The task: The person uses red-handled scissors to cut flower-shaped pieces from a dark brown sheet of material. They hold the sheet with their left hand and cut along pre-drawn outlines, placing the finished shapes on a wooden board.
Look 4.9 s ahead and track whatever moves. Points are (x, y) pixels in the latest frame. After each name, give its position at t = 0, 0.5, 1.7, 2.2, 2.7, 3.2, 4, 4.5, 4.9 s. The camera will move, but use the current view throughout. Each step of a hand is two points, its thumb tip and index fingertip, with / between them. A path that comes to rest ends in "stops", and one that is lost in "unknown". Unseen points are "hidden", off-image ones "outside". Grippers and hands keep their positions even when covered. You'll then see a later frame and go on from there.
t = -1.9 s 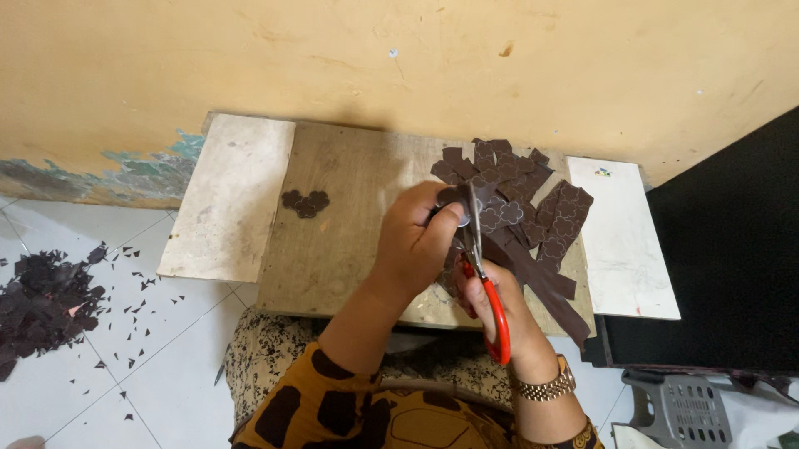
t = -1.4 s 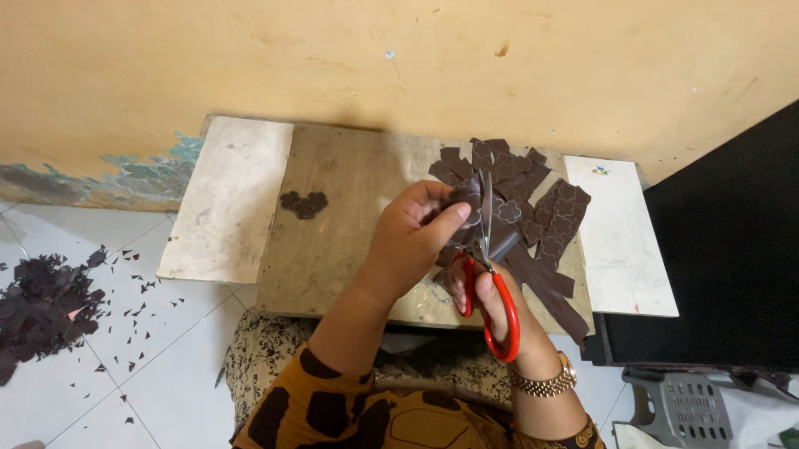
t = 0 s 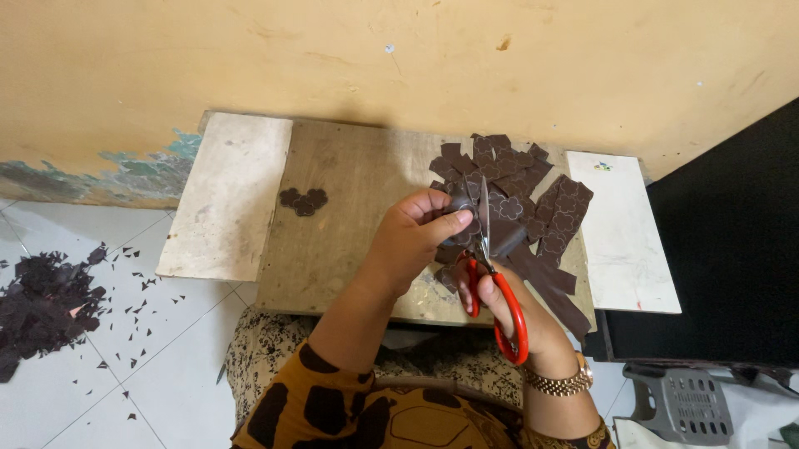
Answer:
brown strip with flower outlines: (487, 228) (485, 229) (482, 223) (415, 291) stops
right hand: (488, 280)/(468, 299) (486, 284)/(468, 301) (476, 269)/(475, 293) (484, 265)/(474, 284) (469, 280)/(457, 288) (469, 278)/(461, 287) (473, 275)/(471, 295) (480, 277)/(465, 286) (481, 276)/(463, 285)

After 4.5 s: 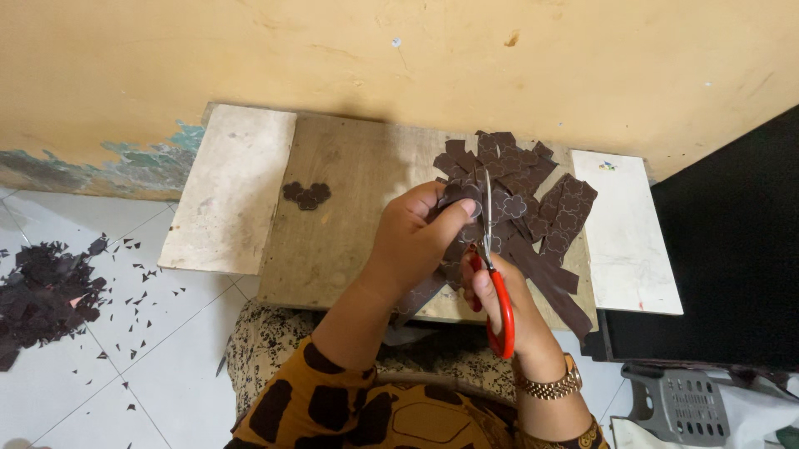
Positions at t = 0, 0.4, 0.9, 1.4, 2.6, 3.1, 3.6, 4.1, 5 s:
brown flower cutout: (459, 203) (461, 203) (455, 203) (445, 204) (436, 209) (446, 214) (451, 215) (460, 220) (461, 224)
left hand: (466, 206)/(469, 210) (468, 208)/(471, 212) (461, 210)/(465, 216) (457, 209)/(460, 211) (445, 227)/(444, 229) (451, 225)/(454, 229) (456, 221)/(453, 215) (466, 226)/(463, 224) (469, 225)/(469, 226)
right hand: (483, 275)/(468, 284) (484, 274)/(466, 283) (481, 273)/(473, 290) (478, 273)/(480, 295) (468, 282)/(476, 300) (471, 285)/(473, 300) (475, 280)/(470, 294) (489, 282)/(472, 300) (487, 280)/(470, 294)

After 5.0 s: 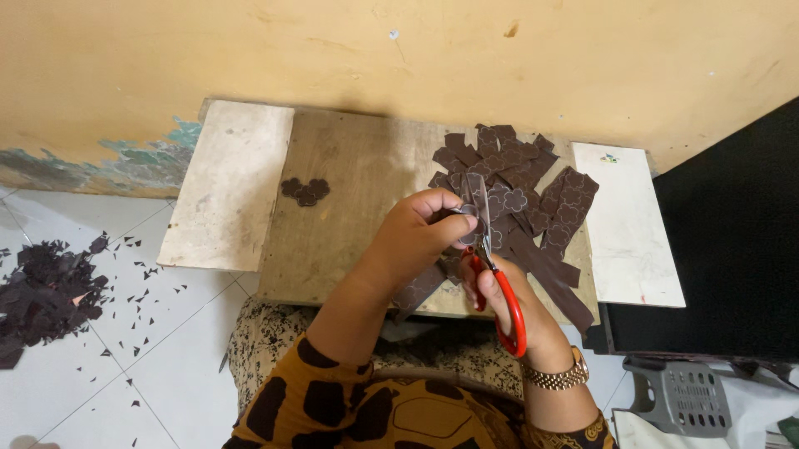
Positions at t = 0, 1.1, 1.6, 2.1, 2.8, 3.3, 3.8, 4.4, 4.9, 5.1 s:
red-handled scissors: (488, 262) (483, 262) (487, 253) (498, 253) (509, 254) (511, 248) (511, 248) (515, 232) (590, 131) (577, 164)
brown strip with flower outlines: (419, 286) (419, 286) (419, 286) (419, 286) (419, 286) (419, 286) (436, 269) (430, 248) (497, 155) (480, 163)
brown flower cutout: (461, 218) (452, 219) (442, 206) (339, 186) (314, 188) stops
left hand: (469, 220)/(469, 221) (456, 219)/(456, 219) (444, 220)/(448, 214) (348, 187)/(336, 178) (390, 196)/(367, 168) (384, 219)/(388, 207) (440, 293)/(428, 263) (427, 224)/(423, 221) (485, 172)/(492, 172) (477, 168)/(487, 172)
right hand: (487, 275)/(470, 289) (473, 268)/(478, 290) (478, 260)/(477, 282) (477, 256)/(477, 263) (492, 253)/(488, 271) (492, 247)/(488, 264) (491, 245)/(486, 264) (485, 228)/(481, 234) (517, 131)/(542, 136) (514, 163)/(528, 173)

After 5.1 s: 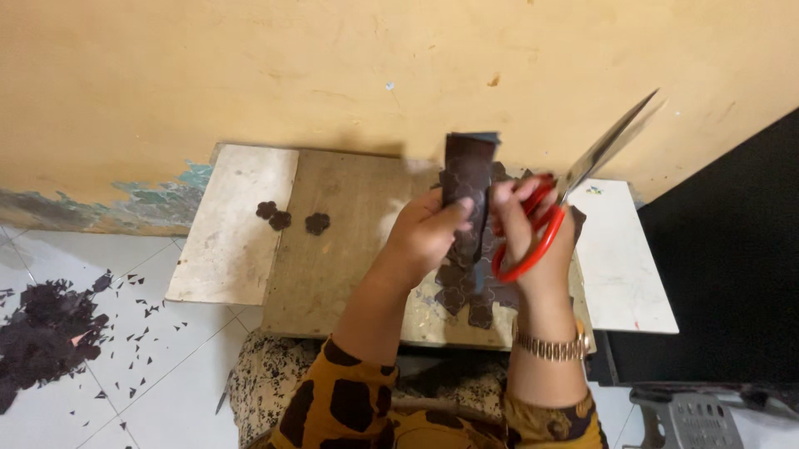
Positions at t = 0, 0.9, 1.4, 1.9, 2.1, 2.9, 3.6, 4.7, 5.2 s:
red-handled scissors: (558, 196) (494, 261) (515, 255) (514, 256) (511, 256) (512, 255) (509, 253) (506, 260) (494, 266)
brown strip with flower outlines: (468, 197) (414, 149) (457, 163) (462, 173) (458, 174) (458, 180) (455, 177) (450, 170) (443, 160)
left hand: (468, 201)/(477, 205) (431, 165)/(441, 158) (481, 191)/(488, 182) (489, 198)/(495, 187) (488, 199)/(496, 195) (489, 205)/(493, 214) (485, 197)/(489, 221) (474, 194)/(480, 192) (455, 188)/(461, 187)
right hand: (501, 196)/(515, 205) (485, 265)/(479, 295) (508, 259)/(480, 278) (507, 263)/(478, 282) (502, 262)/(470, 257) (506, 261)/(473, 262) (500, 257)/(471, 268) (496, 263)/(490, 291) (482, 267)/(479, 293)

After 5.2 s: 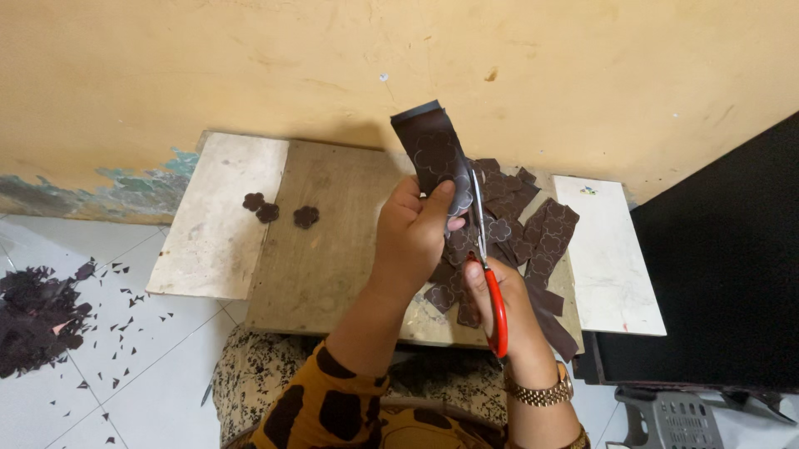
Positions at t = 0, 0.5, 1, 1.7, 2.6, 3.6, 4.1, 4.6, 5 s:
brown strip with flower outlines: (436, 157) (455, 152) (466, 152) (494, 153) (491, 157) (491, 162) (500, 170) (472, 181) (465, 180)
left hand: (448, 186)/(454, 184) (464, 193)/(469, 195) (455, 194)/(462, 198) (479, 200)/(478, 204) (478, 205)/(478, 211) (469, 208)/(470, 210) (470, 209)/(469, 211) (483, 224)/(493, 217) (482, 222)/(489, 214)
right hand: (473, 266)/(470, 293) (476, 260)/(470, 289) (465, 272)/(456, 294) (483, 276)/(461, 280) (485, 275)/(464, 285) (484, 280)/(467, 284) (482, 280)/(472, 292) (496, 283)/(469, 298) (496, 284)/(470, 298)

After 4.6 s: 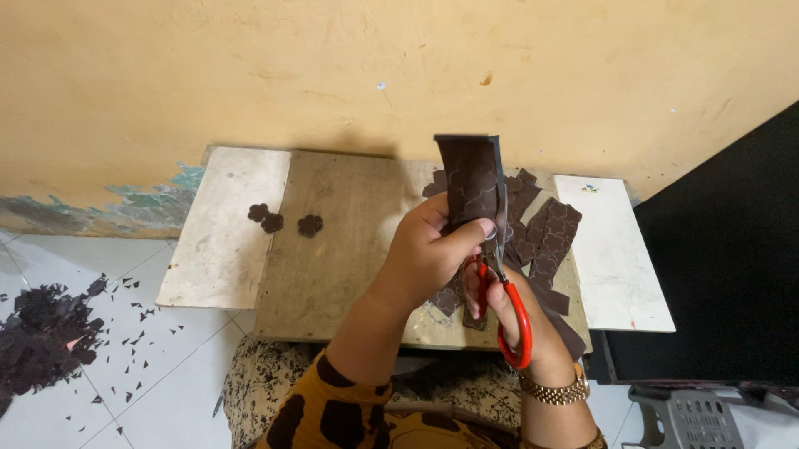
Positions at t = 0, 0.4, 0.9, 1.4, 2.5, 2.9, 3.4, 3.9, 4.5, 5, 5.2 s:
brown strip with flower outlines: (471, 183) (464, 183) (459, 192) (452, 189) (464, 182) (464, 186) (466, 188) (473, 179) (479, 175) stops
left hand: (484, 226)/(493, 218) (482, 223)/(489, 215) (489, 219)/(491, 214) (482, 218)/(485, 213) (469, 212)/(477, 205) (468, 216)/(472, 213) (468, 216)/(473, 215) (477, 226)/(480, 214) (474, 220)/(479, 219) (475, 221)/(473, 232) (477, 221)/(474, 231)
right hand: (498, 284)/(473, 300) (499, 284)/(474, 299) (497, 273)/(469, 282) (488, 274)/(474, 295) (492, 286)/(462, 300) (487, 291)/(452, 286) (485, 285)/(468, 300) (487, 282)/(469, 295) (484, 284)/(454, 280) (484, 282)/(459, 286) (484, 283)/(460, 285)

